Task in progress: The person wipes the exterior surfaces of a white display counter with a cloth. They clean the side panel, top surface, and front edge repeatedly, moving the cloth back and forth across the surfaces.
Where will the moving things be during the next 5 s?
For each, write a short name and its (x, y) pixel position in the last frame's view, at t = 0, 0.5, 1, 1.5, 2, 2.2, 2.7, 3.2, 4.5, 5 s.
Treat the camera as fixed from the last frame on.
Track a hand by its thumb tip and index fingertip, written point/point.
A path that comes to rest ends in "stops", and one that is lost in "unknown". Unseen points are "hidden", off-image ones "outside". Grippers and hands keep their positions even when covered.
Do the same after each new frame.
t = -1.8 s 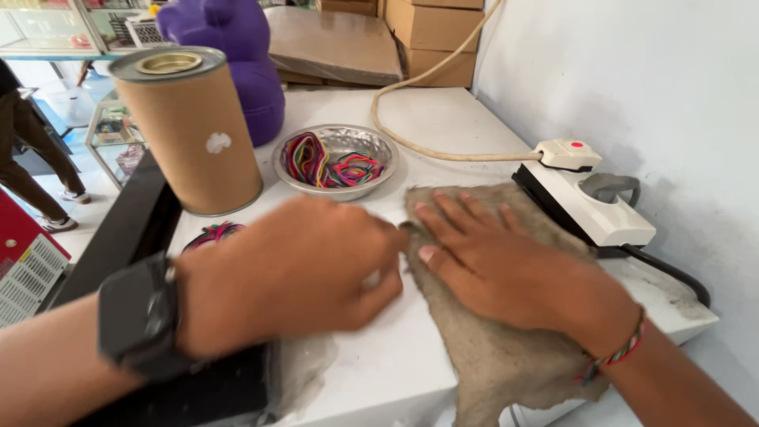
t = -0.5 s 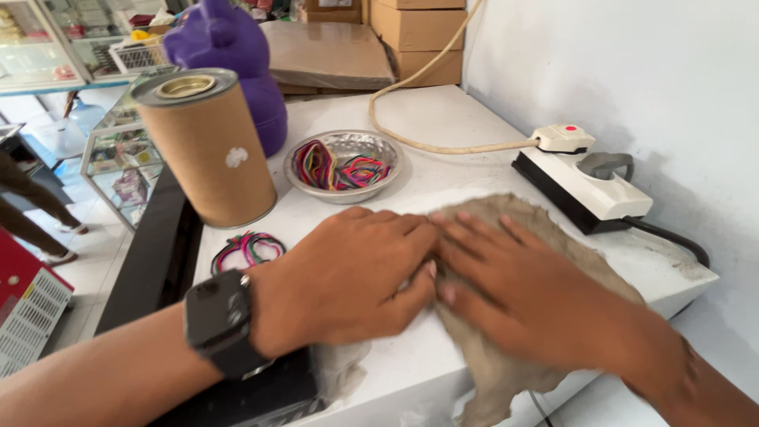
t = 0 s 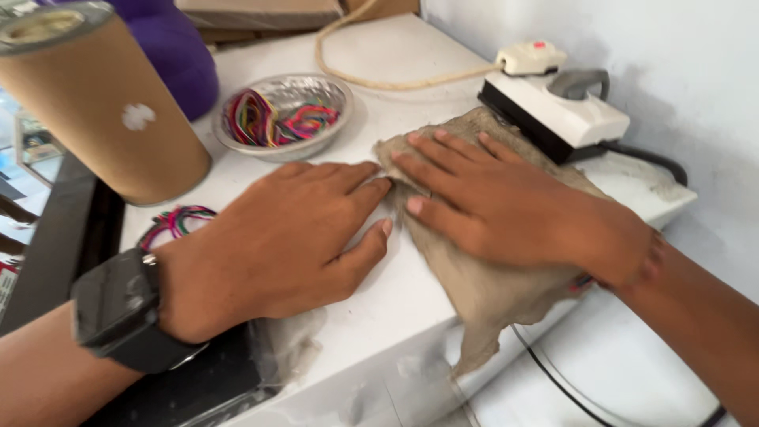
grey-brown cleaning cloth: (492, 231) (487, 246) (523, 264) (420, 336) (436, 303) (401, 322) (417, 275) (468, 261) (451, 322) outside
left hand: (383, 234)/(384, 185) (379, 216)/(384, 173) (394, 254)/(399, 213) (396, 235)/(392, 214) (378, 180)/(373, 165) (356, 174)/(353, 172) (331, 175)/(335, 174) (335, 169)/(336, 161) (355, 184)/(366, 165) (362, 186)/(380, 161)
right hand: (424, 217)/(408, 157) (402, 199)/(404, 145) (470, 248)/(452, 184) (323, 326)/(325, 313) (328, 253)/(335, 226) (285, 305)/(272, 251) (322, 240)/(338, 229) (368, 210)/(371, 148) (423, 358)/(400, 291) outside/(613, 337)

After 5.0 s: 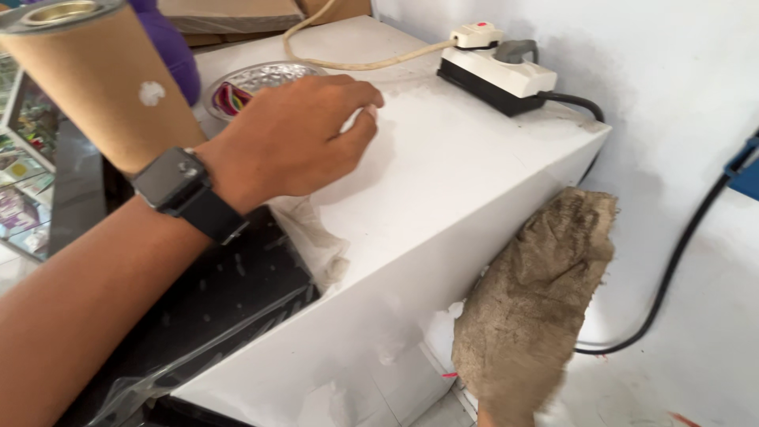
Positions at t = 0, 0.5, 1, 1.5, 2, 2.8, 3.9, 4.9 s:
grey-brown cleaning cloth: (534, 302) (507, 317) (458, 203) (491, 213) (490, 207) (567, 328) (435, 235) (461, 228)
left hand: (367, 114)/(373, 103) (375, 124)/(382, 110) (374, 129)/(378, 117) (383, 146)/(386, 134) (399, 174)/(404, 159) (396, 167)/(403, 152) (402, 180)/(366, 169) (367, 140)/(367, 138)
right hand: (567, 287)/(564, 222) (508, 260)/(506, 201) (378, 159)/(373, 146) (477, 191)/(458, 166) (454, 231)/(459, 184) (627, 338)/(589, 276) (549, 251)/(557, 195) (447, 195)/(419, 153)

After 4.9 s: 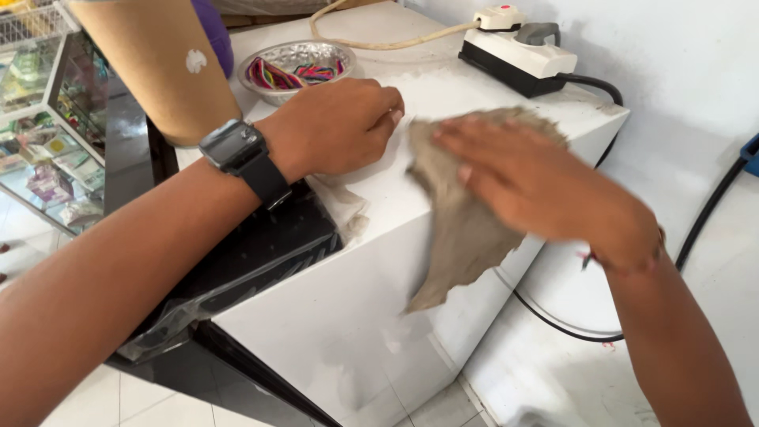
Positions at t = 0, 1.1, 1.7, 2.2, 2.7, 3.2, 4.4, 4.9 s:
grey-brown cleaning cloth: (477, 202) (456, 195) (445, 201) (498, 187) (531, 180) (528, 216) (606, 134) (578, 160)
left hand: (389, 118)/(389, 117) (376, 113)/(378, 110) (362, 116)/(367, 112) (376, 124)/(382, 118) (393, 140)/(396, 126) (404, 127)/(402, 115) (572, 160)/(585, 112) (580, 212)/(534, 136)
right hand: (464, 169)/(438, 131) (429, 167)/(411, 130) (425, 176)/(397, 141) (476, 154)/(449, 130) (520, 175)/(535, 129) (505, 227)/(527, 171) (605, 130)/(607, 102) (570, 149)/(575, 113)

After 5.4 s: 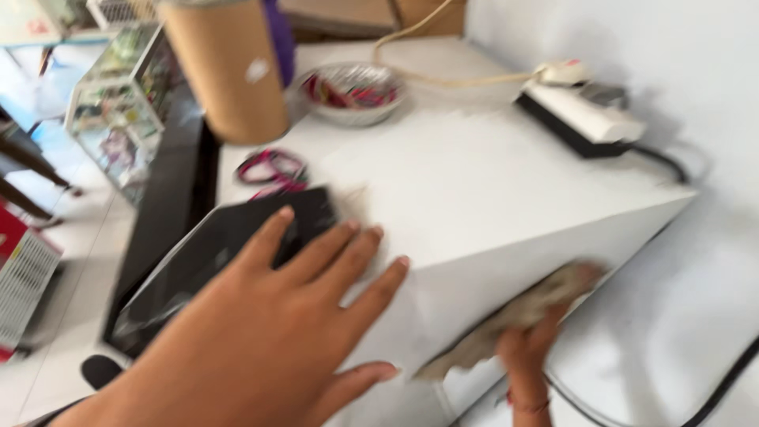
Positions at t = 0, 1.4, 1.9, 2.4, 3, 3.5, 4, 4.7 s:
grey-brown cleaning cloth: (522, 313) (344, 372) (337, 422) outside (254, 346) outside (242, 382) (200, 373)
left hand: (398, 372)/(401, 253) (227, 332)/(194, 267) (202, 357)/(160, 287) (153, 362)/(153, 294) (72, 350)/(79, 317) (91, 334)/(72, 328) (59, 333)/(79, 320) (28, 322)/(79, 291)
right hand: (470, 288)/(495, 244) (310, 385)/(361, 333) (331, 400)/(349, 359) outside/(351, 418) (211, 374)/(247, 338) outside/(286, 421) (202, 388)/(239, 358) (188, 389)/(227, 362)

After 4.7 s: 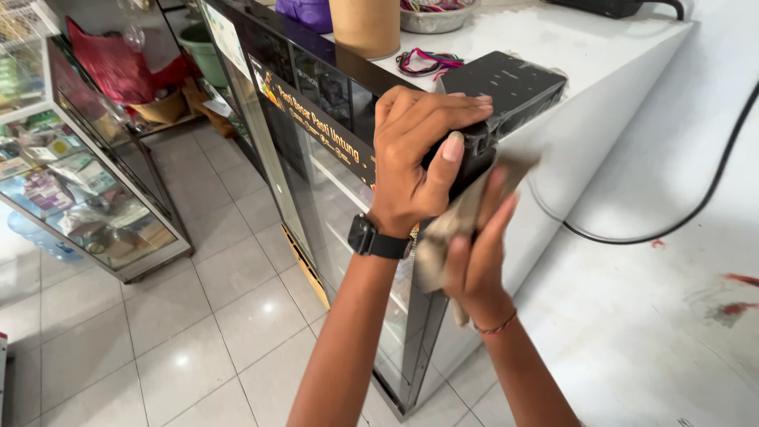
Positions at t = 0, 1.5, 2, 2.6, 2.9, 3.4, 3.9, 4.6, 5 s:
grey-brown cleaning cloth: (465, 225) (499, 197) (443, 281) (462, 290) (532, 184) (507, 163) (432, 315) (476, 263) (515, 207)
left hand: (466, 138)/(482, 112) (446, 126)/(479, 124) (451, 120)/(480, 114) (484, 137)/(486, 123) (478, 134)/(484, 121) (437, 133)/(478, 119) (442, 135)/(466, 123) (502, 196)/(467, 129) (517, 181)/(445, 151)
right hand: (452, 247)/(497, 200) (456, 225)/(498, 161) (416, 304)/(462, 250) (450, 300)/(481, 235) (517, 196)/(550, 137) (469, 188)/(515, 119) (415, 316)/(440, 293) (448, 284)/(490, 229) (484, 242)/(521, 181)

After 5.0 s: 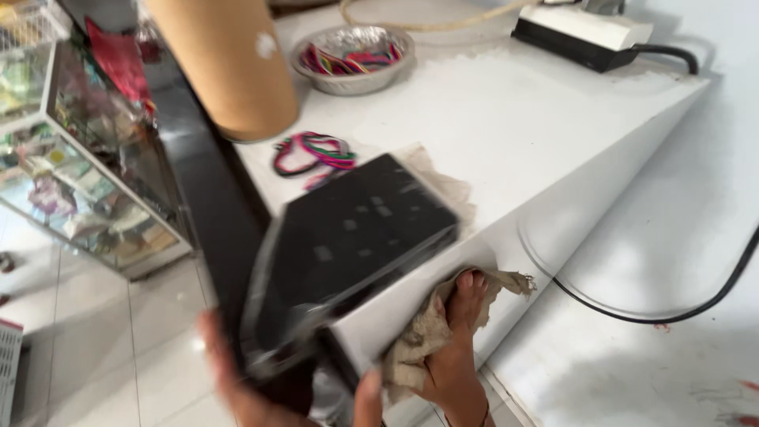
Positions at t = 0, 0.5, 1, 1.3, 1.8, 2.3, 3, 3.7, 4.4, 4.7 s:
grey-brown cleaning cloth: (436, 323) (556, 275) (514, 272) (587, 211) (605, 205) (574, 256) (580, 241) (570, 251) (540, 256) (568, 270)
left hand: (359, 360)/(230, 330) (503, 327)/(475, 301) (532, 311)/(527, 297) (565, 292)/(559, 281) (563, 306)/(560, 295) (569, 316)/(553, 306) (579, 323)/(569, 298) (572, 315)/(567, 301) (563, 303)/(560, 300) (563, 303)/(559, 305)
right hand: (390, 366)/(449, 288) (518, 304)/(571, 252) (537, 269)/(558, 249) (551, 255)/(573, 231) (591, 232)/(633, 196) (501, 306)/(514, 284) (513, 265)/(541, 236) (541, 264)/(564, 245) (531, 273)/(550, 250) (548, 272)/(565, 254)

